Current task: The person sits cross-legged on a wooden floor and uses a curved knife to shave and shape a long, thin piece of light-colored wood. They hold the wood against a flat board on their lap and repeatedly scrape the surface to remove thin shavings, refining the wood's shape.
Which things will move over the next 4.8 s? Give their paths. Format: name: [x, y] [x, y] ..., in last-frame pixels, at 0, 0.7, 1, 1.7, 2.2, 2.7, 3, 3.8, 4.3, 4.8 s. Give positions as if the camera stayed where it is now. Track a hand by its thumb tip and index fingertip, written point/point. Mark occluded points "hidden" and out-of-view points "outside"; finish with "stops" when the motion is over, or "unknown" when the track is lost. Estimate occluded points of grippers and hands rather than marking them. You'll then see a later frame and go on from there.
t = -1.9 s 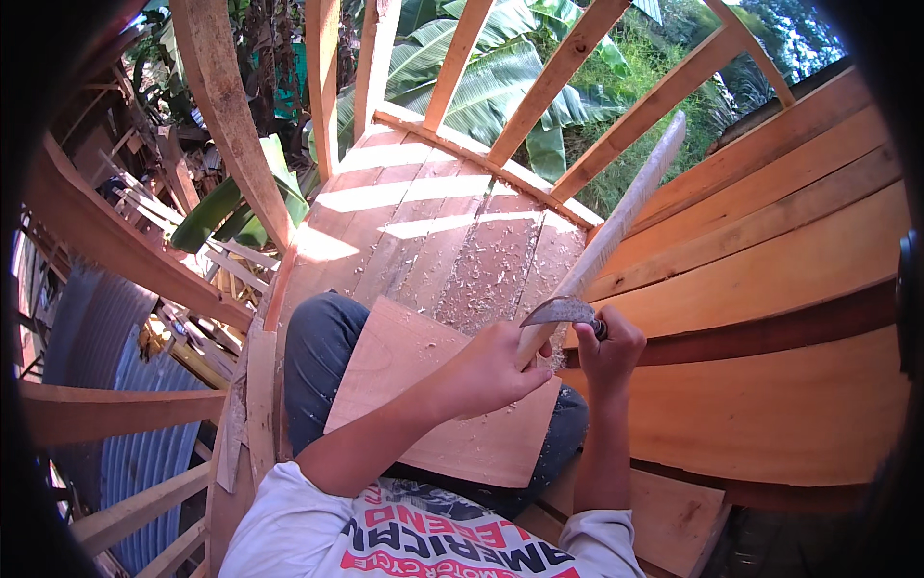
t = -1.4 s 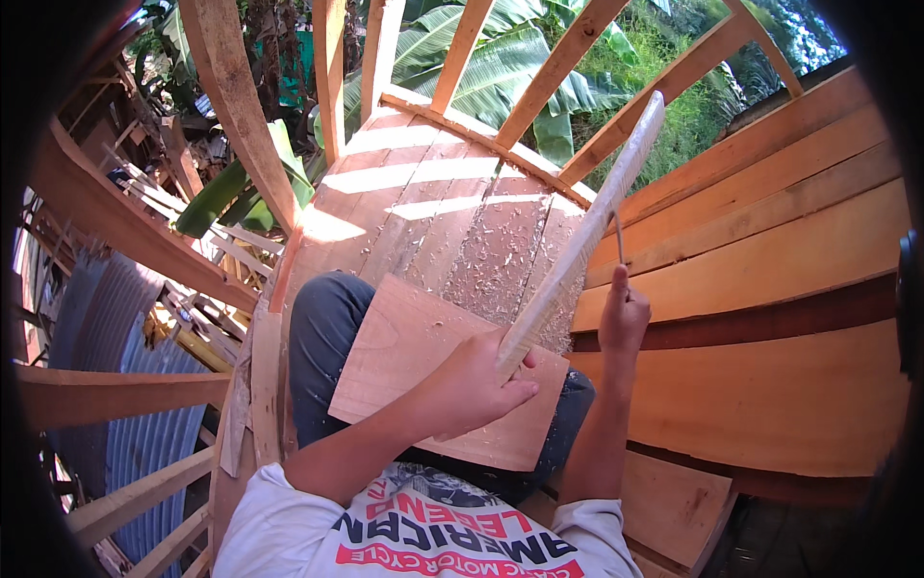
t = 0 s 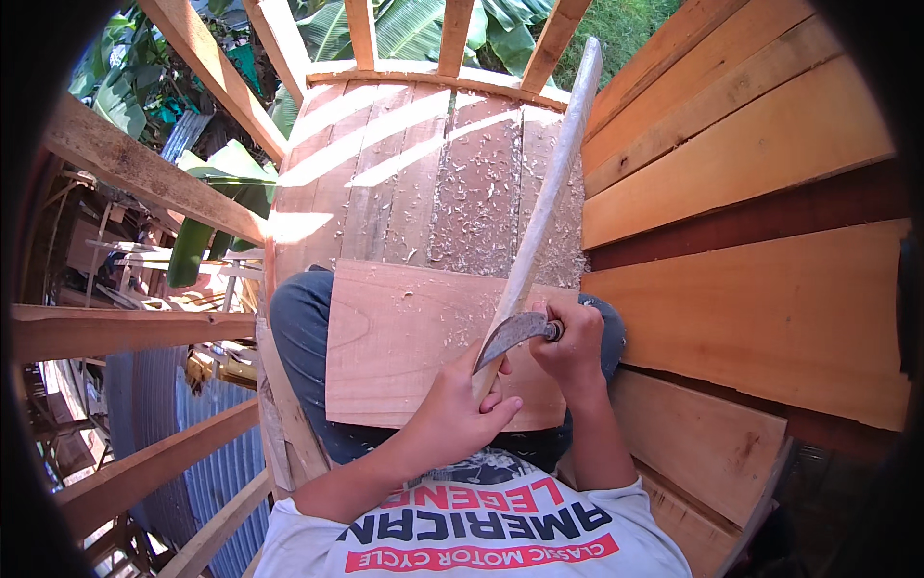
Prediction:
long light-colored wood piece: [546, 217] [542, 237] [541, 261] [563, 257] [568, 268] [534, 265] [527, 265] [511, 259] [506, 261] [514, 265]
curved knife with wooden handle: [525, 327] [509, 346] [531, 316] [552, 306] [595, 274] [541, 291] [508, 304] [488, 314] [588, 264] [524, 291]
left hand: [516, 401]/[507, 372] [512, 419]/[503, 388] [508, 434]/[501, 403] [513, 440]/[508, 408] [499, 438]/[496, 405] [480, 428]/[477, 393] [475, 423]/[472, 387] [463, 425]/[459, 391] [451, 438]/[448, 398] [453, 439]/[452, 397]
right hand: [534, 310]/[548, 327] [530, 334]/[536, 341] [551, 309]/[552, 317] [546, 318]/[549, 325] [544, 313]/[554, 319] [528, 328]/[541, 325] [513, 339]/[522, 337] [481, 352]/[501, 352] [543, 311]/[552, 318] [514, 334]/[528, 337]

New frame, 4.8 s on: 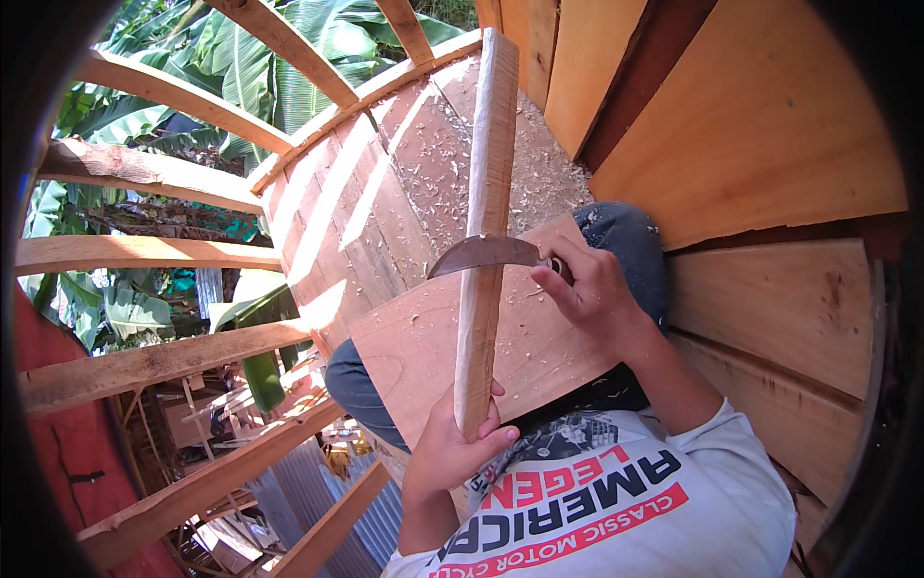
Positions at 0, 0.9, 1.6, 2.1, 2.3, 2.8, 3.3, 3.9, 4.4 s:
long light-colored wood piece: [485, 234] [482, 231] [489, 237] [426, 246] [317, 329] [412, 421] [505, 353] [491, 351] [475, 360]
curved knife with wooden handle: [508, 251] [484, 328] [523, 210] [511, 260] [522, 286] [613, 263] [669, 205] [592, 198] [512, 348]
left hand: [518, 425]/[500, 386] [522, 419]/[502, 383] [524, 425]/[504, 388] [514, 407]/[494, 374] [461, 381]/[445, 358] [508, 371]/[481, 320] [509, 428]/[478, 388] [430, 458]/[391, 448] [460, 481]/[432, 477]
right hand: [520, 298]/[542, 290] [511, 317]/[531, 302] [527, 261]/[544, 262] [520, 298]/[532, 298] [534, 323]/[542, 329] [565, 336]/[594, 332] [625, 255]/[652, 264] [579, 244]/[601, 261] [525, 357]/[558, 348]

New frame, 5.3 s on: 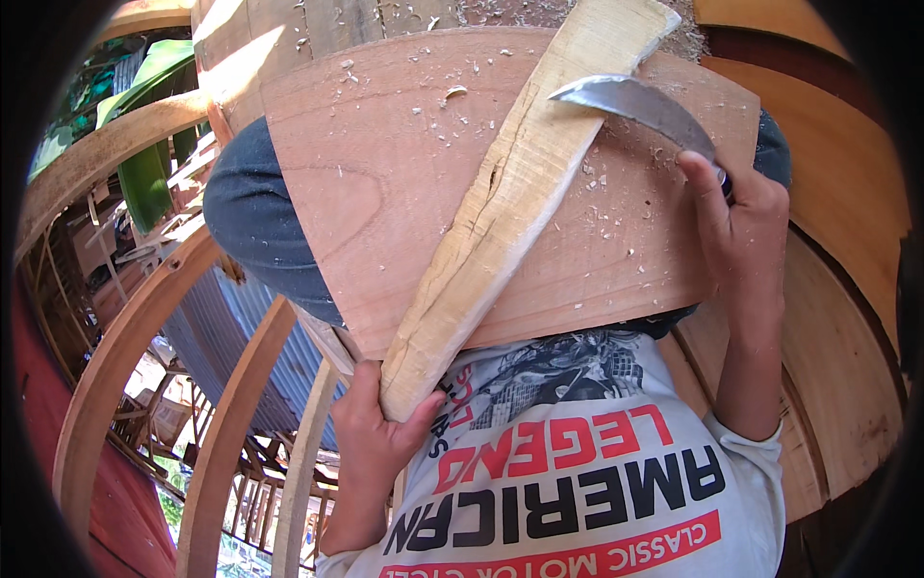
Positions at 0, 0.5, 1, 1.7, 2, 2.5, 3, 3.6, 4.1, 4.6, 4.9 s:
long light-colored wood piece: [515, 195] [517, 200] [513, 203] [527, 208] [527, 206] [521, 214] [515, 213] [512, 213] [506, 212] [527, 205] [534, 204]
curved knife with wooden handle: [666, 117] [622, 175] [664, 150] [625, 166] [666, 114] [618, 181] [646, 123] [610, 186] [659, 94] [705, 65] [714, 73]
left hand: [443, 393]/[391, 380] [435, 390]/[384, 381] [449, 393]/[395, 380] [457, 408]/[410, 388] [458, 408]/[413, 389] [461, 411]/[415, 383] [468, 409]/[428, 382] [467, 400]/[421, 376] [474, 395]/[421, 380] [472, 392]/[425, 371] [477, 393]/[433, 358]
right hand: [690, 148]/[717, 174] [637, 206]/[690, 215] [671, 188]/[711, 202] [663, 181]/[705, 198] [667, 147]/[711, 159] [621, 219]/[682, 218] [657, 158]/[707, 162] [637, 209]/[683, 209] [648, 167]/[680, 171] [667, 132]/[694, 154] [682, 147]/[700, 145]

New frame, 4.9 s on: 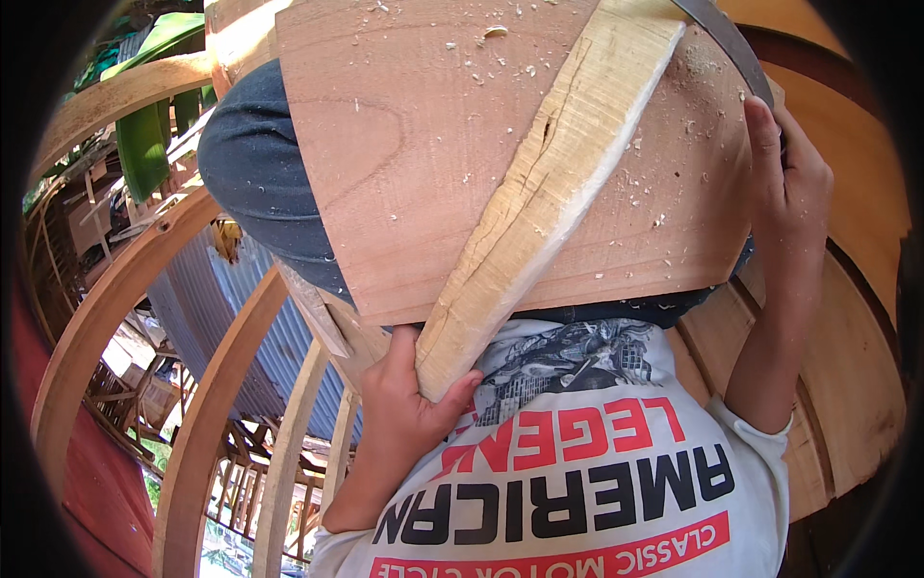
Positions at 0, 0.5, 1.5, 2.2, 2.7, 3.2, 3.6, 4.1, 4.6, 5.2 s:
long light-colored wood piece: [550, 173] [573, 179] [583, 174] [583, 187] [578, 184] [565, 187] [566, 189] [587, 161] [596, 154] [617, 161]
curved knife with wooden handle: [738, 53] [668, 150] [643, 175] [700, 112] [729, 91] [743, 67] [731, 103] [696, 52] [688, 94] [740, 85]
left hand: [482, 371]/[435, 333] [486, 370]/[441, 330] [490, 367]/[446, 326] [486, 365]/[450, 324] [486, 359]/[453, 320] [488, 365]/[460, 329] [488, 371]/[466, 332] [488, 370]/[468, 332] [492, 374]/[481, 330] [486, 377]/[485, 339]
right hand: [708, 119]/[721, 123] [699, 211]/[711, 169] [701, 180]/[709, 175] [702, 186]/[713, 194] [699, 184]/[715, 194] [713, 161]/[723, 176] [717, 171]/[732, 185] [703, 152]/[725, 163] [718, 171]/[742, 147] [769, 217]/[728, 190]

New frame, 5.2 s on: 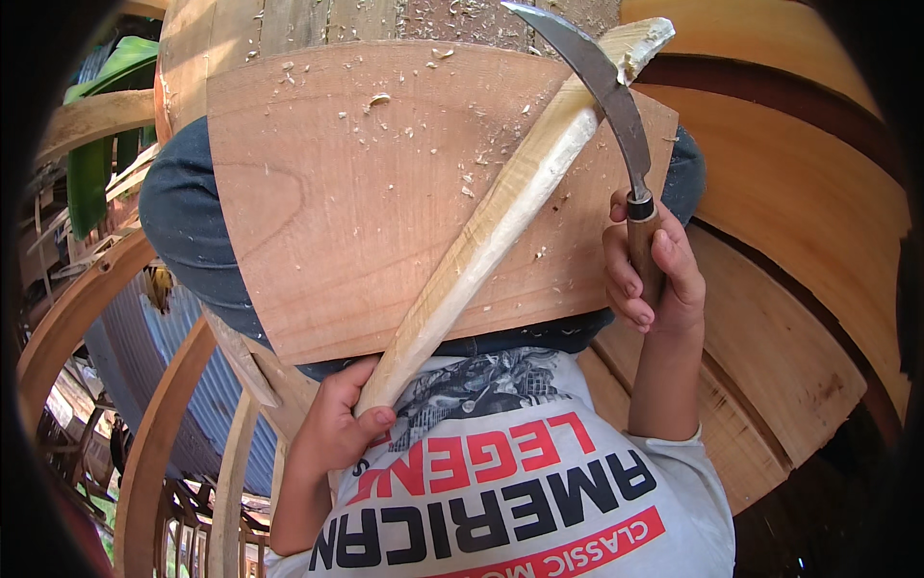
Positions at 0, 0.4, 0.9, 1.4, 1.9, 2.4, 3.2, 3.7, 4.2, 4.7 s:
long light-colored wood piece: [510, 199] [502, 199] [508, 196] [503, 198] [509, 201] [514, 215] [541, 206] [553, 242] [545, 237] [513, 223]
curved knife with wooden handle: [619, 111] [580, 129] [627, 139] [585, 173] [632, 126] [559, 207] [659, 128] [683, 118] [560, 269] [630, 171]
left hand: [397, 409]/[398, 377] [384, 411]/[394, 393] [388, 406]/[400, 377] [392, 406]/[403, 381] [398, 405]/[405, 371] [391, 405]/[406, 383] [398, 404]/[409, 372] [403, 401]/[424, 393] [407, 399]/[417, 397] [401, 394]/[399, 398]
right hand: [654, 229]/[612, 211] [595, 253]/[581, 237] [660, 255]/[617, 269] [649, 253]/[612, 263] [621, 229]/[614, 240] [604, 290]/[604, 277] [614, 217]/[635, 233] [640, 195]/[661, 215] [620, 298]/[625, 308] [628, 260]/[619, 266]

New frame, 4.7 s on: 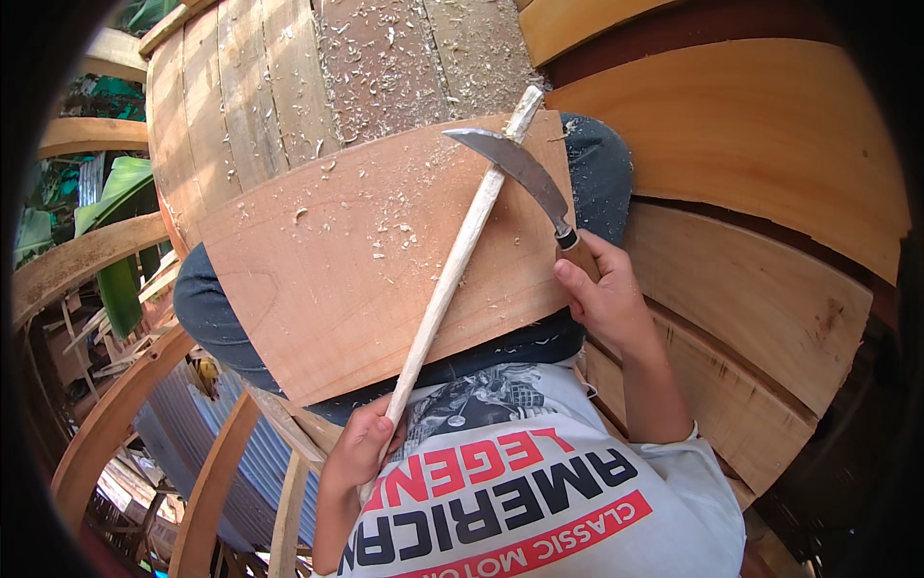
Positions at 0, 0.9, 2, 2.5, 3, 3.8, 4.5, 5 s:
long light-colored wood piece: [459, 260] [441, 270] [470, 274] [476, 279] [470, 282] [468, 317] [473, 290] [484, 291]
curved knife with wooden handle: [537, 181] [510, 229] [558, 191] [529, 239] [539, 250] [569, 196] [538, 216] [575, 194]
left hand: [385, 416]/[402, 427] [386, 418]/[408, 415] [399, 418]/[418, 413] [398, 416]/[417, 414] [394, 420]/[415, 413] [435, 386]/[439, 409] [417, 397]/[425, 419] [410, 403]/[421, 416]
right hand: [559, 261]/[559, 269] [555, 281]/[558, 300] [559, 252]/[573, 256] [557, 298]/[572, 320] [579, 291]/[582, 308] [597, 250]/[594, 254] [582, 249]/[601, 265] [587, 241]/[609, 258]

